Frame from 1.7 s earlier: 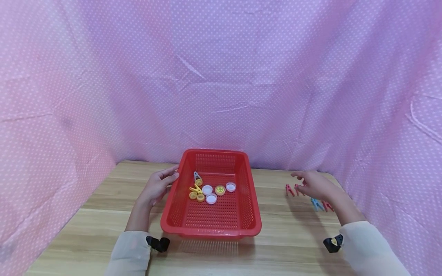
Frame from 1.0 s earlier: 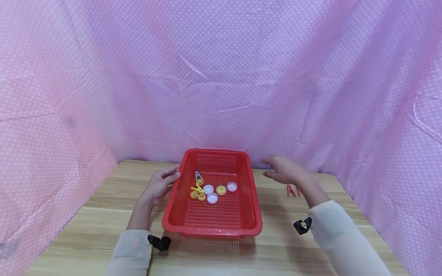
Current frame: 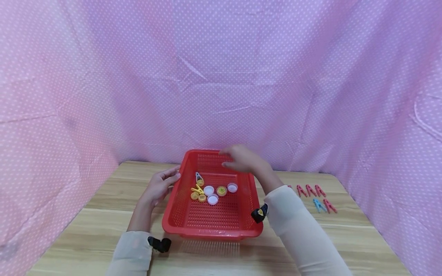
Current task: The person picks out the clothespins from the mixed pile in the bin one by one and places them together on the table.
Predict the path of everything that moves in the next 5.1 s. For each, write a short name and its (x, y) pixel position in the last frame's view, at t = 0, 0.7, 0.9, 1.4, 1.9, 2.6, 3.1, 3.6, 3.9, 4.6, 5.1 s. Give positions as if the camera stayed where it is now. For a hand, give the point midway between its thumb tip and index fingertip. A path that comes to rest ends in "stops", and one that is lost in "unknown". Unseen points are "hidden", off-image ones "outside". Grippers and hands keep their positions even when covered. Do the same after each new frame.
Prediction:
light gray clothespin: (198, 177) (198, 177) (198, 177) (198, 177) (198, 178) (198, 177) (198, 178) (199, 175) (199, 171) (200, 162) (200, 156)
right hand: (219, 161) (200, 168) (199, 172) (196, 181) (193, 186) (192, 186) (193, 187) (195, 182) (194, 179) (195, 166) (199, 160)

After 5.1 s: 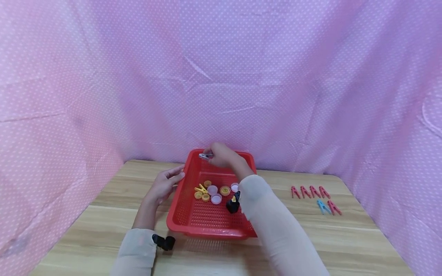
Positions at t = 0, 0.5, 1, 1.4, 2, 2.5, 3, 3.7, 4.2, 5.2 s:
light gray clothespin: (204, 156) (211, 154) (227, 153) (244, 155) (268, 160) (298, 171) (311, 192) (313, 203) (311, 203) (310, 204)
right hand: (204, 160) (211, 158) (227, 159) (244, 162) (270, 167) (298, 179) (312, 197) (312, 209) stops

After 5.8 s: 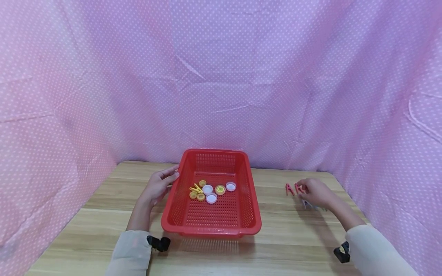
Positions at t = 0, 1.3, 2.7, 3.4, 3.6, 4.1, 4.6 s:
right hand: (297, 193) (258, 167) (206, 161) (193, 174) (193, 178) (193, 189) (194, 195)

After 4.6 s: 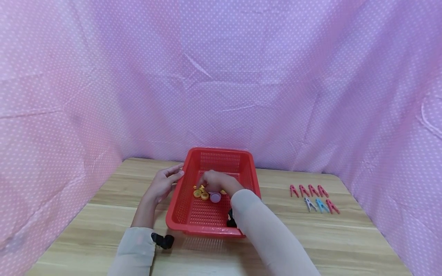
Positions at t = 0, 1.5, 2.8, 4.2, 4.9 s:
yellow clothespin: (200, 188) (203, 188) (203, 185) (203, 167) (229, 157)
right hand: (198, 194) (203, 191) (200, 191) (202, 171) (227, 161)

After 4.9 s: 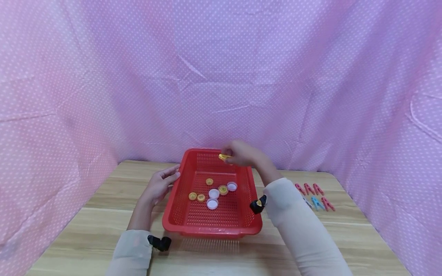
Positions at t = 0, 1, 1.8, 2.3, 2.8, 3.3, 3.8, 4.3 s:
yellow clothespin: (224, 157) (277, 163) (298, 184) (298, 196) (295, 203) stops
right hand: (222, 161) (276, 166) (295, 188) (296, 200) (291, 208) (293, 211) (293, 208) (292, 208)

